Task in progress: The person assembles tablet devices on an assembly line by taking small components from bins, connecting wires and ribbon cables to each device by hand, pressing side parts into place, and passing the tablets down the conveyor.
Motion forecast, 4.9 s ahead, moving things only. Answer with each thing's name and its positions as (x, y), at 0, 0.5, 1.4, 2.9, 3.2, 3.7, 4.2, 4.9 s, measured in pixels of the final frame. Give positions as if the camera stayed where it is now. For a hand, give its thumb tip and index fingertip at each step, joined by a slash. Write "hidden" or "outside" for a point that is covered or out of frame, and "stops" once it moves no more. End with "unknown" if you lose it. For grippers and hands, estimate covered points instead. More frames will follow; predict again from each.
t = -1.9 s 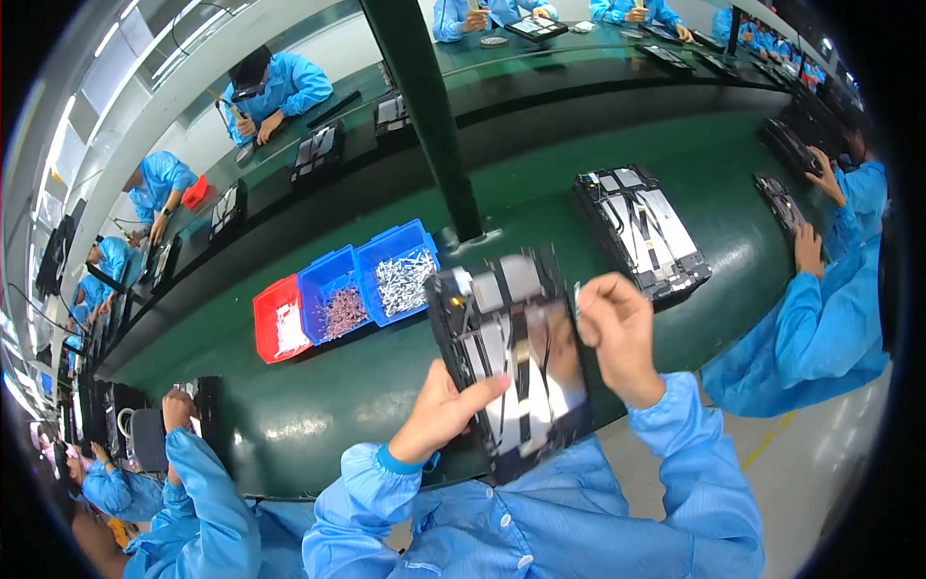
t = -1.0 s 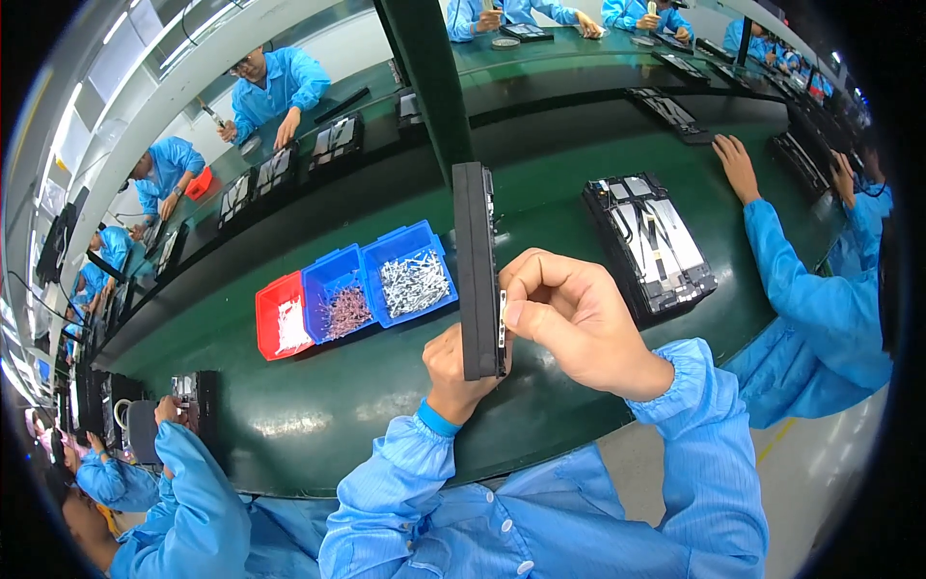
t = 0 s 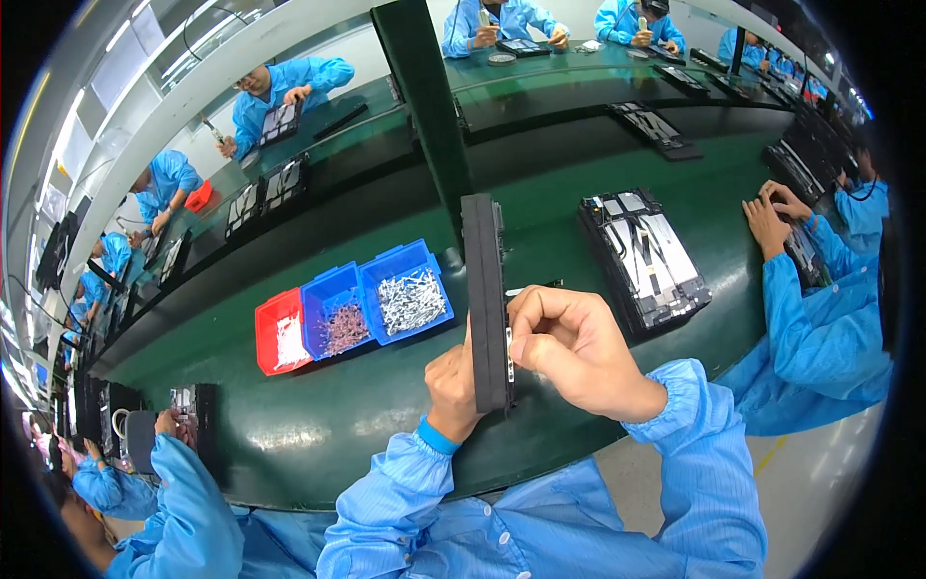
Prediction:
open tablet assembly on black pad: (488, 303) (489, 303) (538, 298) (647, 236) stops
open tablet assembly on black pad: (651, 127) (651, 127) (651, 127) (651, 127) (651, 127) (651, 127) (651, 127) (589, 149)
left hand: (507, 361)/(493, 349) (497, 358)/(493, 344) (521, 325)/(511, 304) (468, 362)/(471, 334) (477, 385)/(478, 369) (467, 389)/(470, 375) (475, 380)/(477, 363) (470, 385)/(471, 370)
right hand: (515, 349)/(520, 351) (517, 335)/(514, 337) (635, 297)/(624, 267) (822, 386)/(839, 293) unknown

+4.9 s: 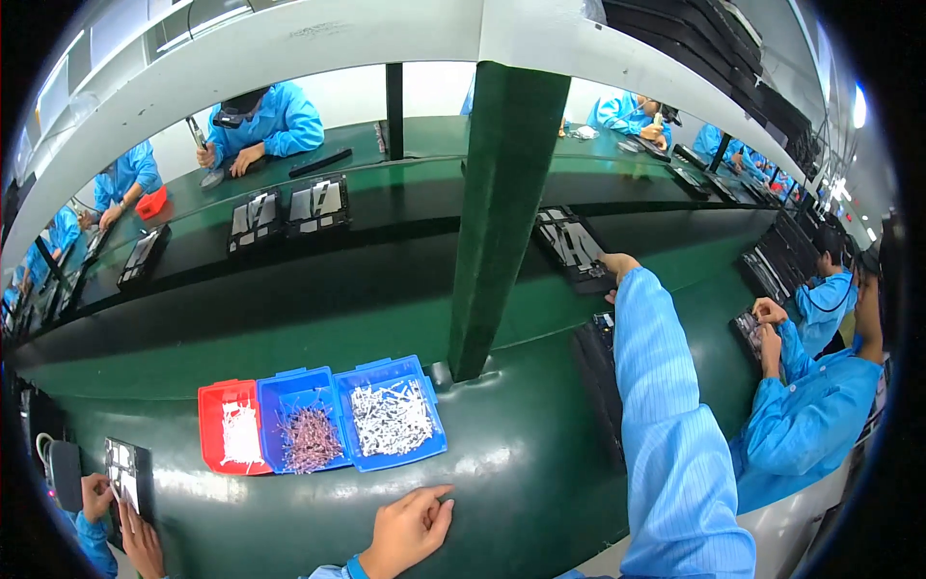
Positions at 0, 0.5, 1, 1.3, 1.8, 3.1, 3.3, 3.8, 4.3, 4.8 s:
open tablet assembly on black pad: (608, 369) (608, 369) (608, 369) (625, 340) (562, 257) (543, 290) stops
stack of open tablet assemblies: (599, 391) (599, 391) (599, 391) (612, 356) (557, 274) (541, 304) stops
open tablet assembly on black pad: (572, 246) (627, 233) (514, 515) (462, 557) (452, 545) (497, 519) stops
small component with thin wires: hidden hidden hidden hidden hidden hidden hidden hidden (301, 438) (273, 426)
left hand: (451, 505)/(453, 489) (465, 506)/(463, 490) (516, 552)/(510, 536) (456, 578)/(447, 557) (431, 565)/(406, 559) (411, 541)/(394, 507) (356, 444)/(355, 437) (295, 459)/(291, 450) (296, 443)/(288, 437) (268, 437)/(265, 427)
right hand: (606, 255)/(609, 264) (673, 245)/(672, 246) (690, 472)/(653, 466) (671, 358)/(644, 367) (601, 281)/(588, 282) (525, 441)/(535, 442) (534, 421)/(535, 434) (533, 442)/(525, 443) (528, 444)/(522, 443) (521, 450)/(517, 444)

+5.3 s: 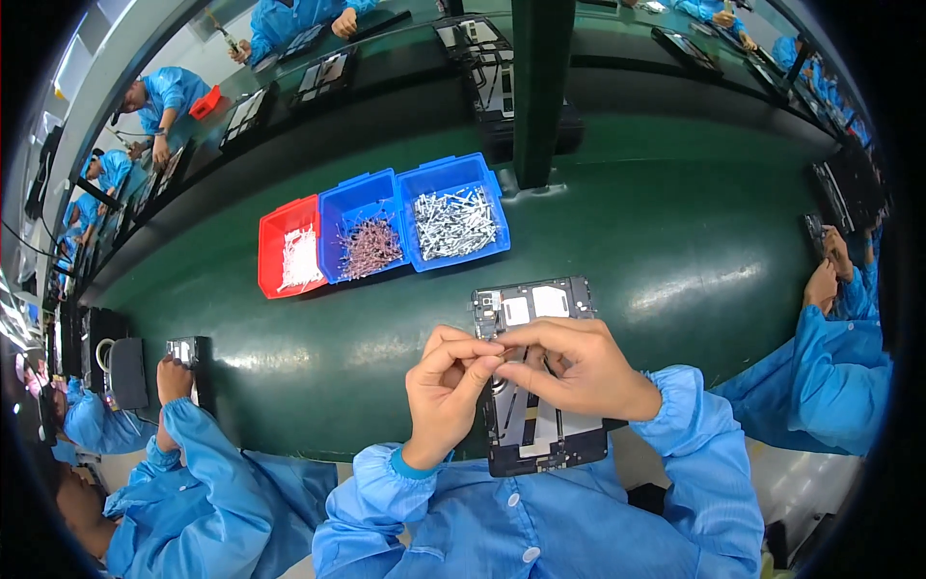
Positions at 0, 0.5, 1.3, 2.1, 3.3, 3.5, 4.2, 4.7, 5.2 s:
small white side button strip: hidden hidden hidden hidden hidden hidden (488, 315) (518, 306) (565, 305)
small component with thin wires: (502, 352) (497, 358) (482, 345) (480, 349) hidden hidden hidden hidden hidden
left hand: (496, 357)/(497, 347) (478, 363)/(484, 350) (470, 350)/(469, 351) (466, 351)/(467, 351) (488, 341)/(478, 338) (482, 335)/(470, 338) (469, 317)/(475, 312) (402, 286)/(413, 292) (412, 351)/(401, 329)
right hand: (511, 378)/(507, 342) (515, 367)/(514, 353) (500, 351)/(506, 345) (497, 354)/(504, 347) (507, 288)/(517, 285) (469, 225)/(475, 224) (500, 322)/(502, 315) (531, 313)/(534, 309) (568, 332)/(572, 331)

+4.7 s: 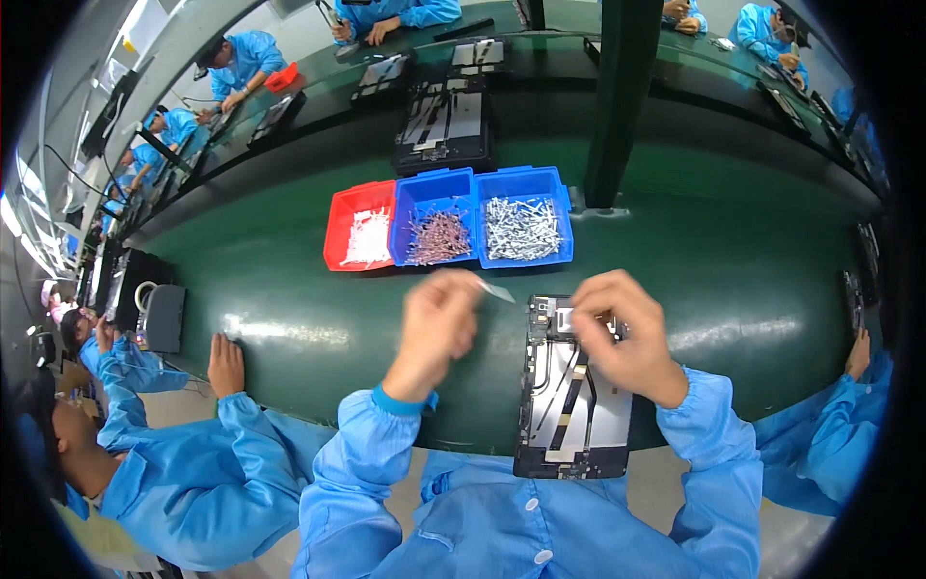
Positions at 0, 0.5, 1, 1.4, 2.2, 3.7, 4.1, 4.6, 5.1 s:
open tablet assembly on black pad: (574, 388) (574, 388) (594, 385) (610, 239) (602, 250) (630, 259) (659, 328) (717, 301) (717, 301)
small white side button strip: (570, 311) (612, 318) (646, 324) (690, 300) (649, 309) (639, 319) hidden hidden hidden
left hand: (464, 278)/(473, 286) (462, 340)/(453, 320) (598, 381)/(599, 366) (604, 298)/(607, 250) (617, 309)/(603, 296) (613, 311)/(610, 252) (652, 336)/(646, 321) (447, 269)/(441, 251) (452, 261)/(448, 251)
right hand: (581, 319)/(584, 315) (609, 346)/(613, 345) (654, 326)/(653, 326) (699, 294)/(698, 296) (653, 305)/(661, 309) (668, 355)/(692, 285) (725, 337)/(710, 320) (780, 310)/(778, 303) (630, 336)/(627, 330)

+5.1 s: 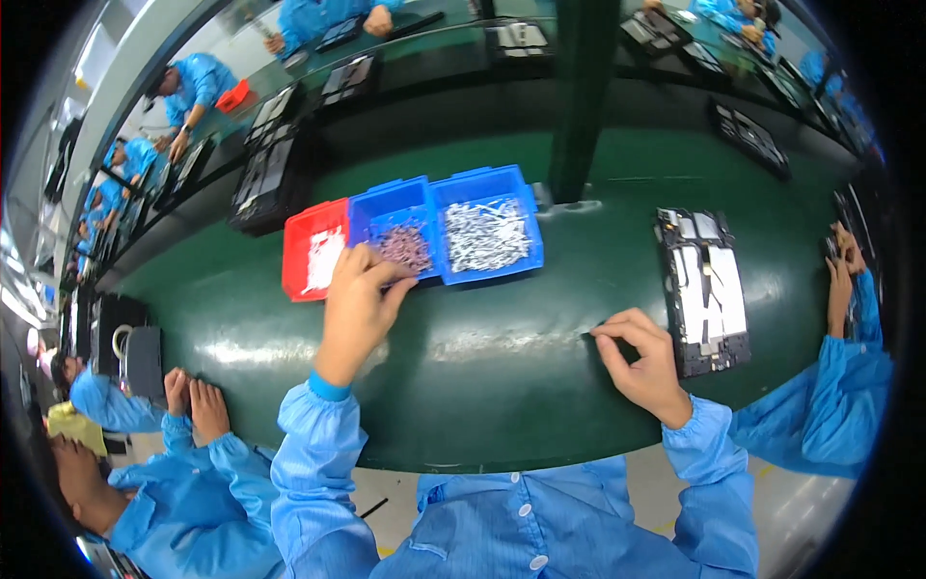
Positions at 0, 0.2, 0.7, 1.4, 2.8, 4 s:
open tablet assembly on black pad: (748, 136) (748, 136) (748, 136) (700, 120) (561, 391) (547, 395)
small component with thin wires: (415, 275) (375, 269) (332, 233) (546, 345) (531, 382) (498, 377)
left hand: (408, 285)/(403, 276) (375, 274)/(372, 272) (329, 240)/(331, 235) (532, 343)/(534, 335) (523, 390)/(527, 383) (479, 385)/(483, 367)
right hand: (605, 340)/(601, 334) (588, 348)/(584, 342) (708, 236)/(706, 228) (730, 165)/(748, 170) (626, 378)/(630, 350) (511, 387)/(512, 377)

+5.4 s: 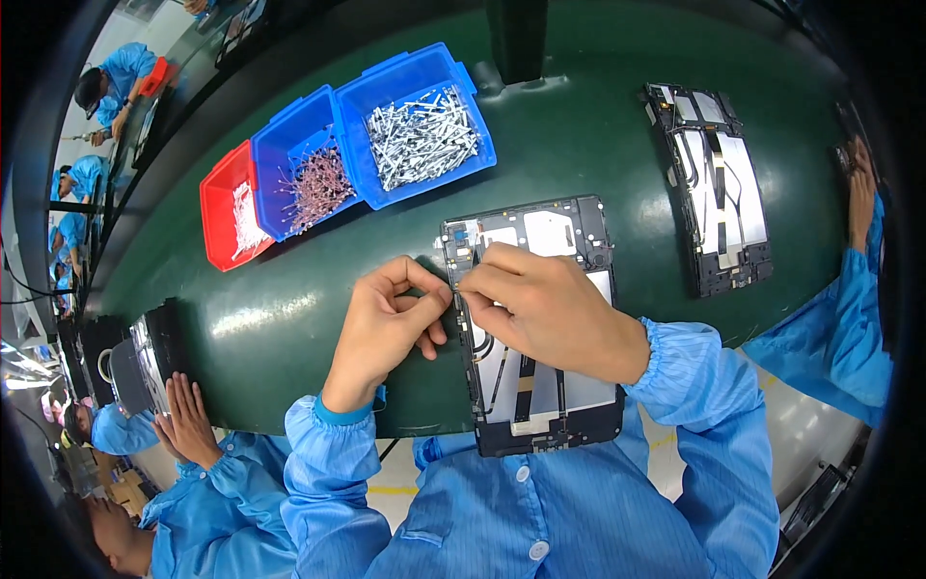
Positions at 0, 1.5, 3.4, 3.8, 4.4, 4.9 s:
open tablet assembly on black pad: (710, 188) (710, 188) (723, 187) (757, 168) (764, 179) (764, 179)
open tablet assembly on black pad: (534, 326) (534, 326) (534, 326) (534, 326) (566, 339) (545, 141)
small white side button strip: hidden hidden (640, 146) (700, 145) (653, 253) (644, 287)
left hand: (446, 297)/(442, 296) (455, 272)/(453, 269) (206, 223)/(206, 218) (341, 294)/(345, 287) (554, 346)/(560, 325) (548, 228)/(544, 179)
right hand: (480, 307)/(477, 295) (407, 169)/(404, 155) (641, 145)/(640, 146) (709, 141)/(703, 145) (668, 249)/(664, 256) (661, 283)/(674, 275)

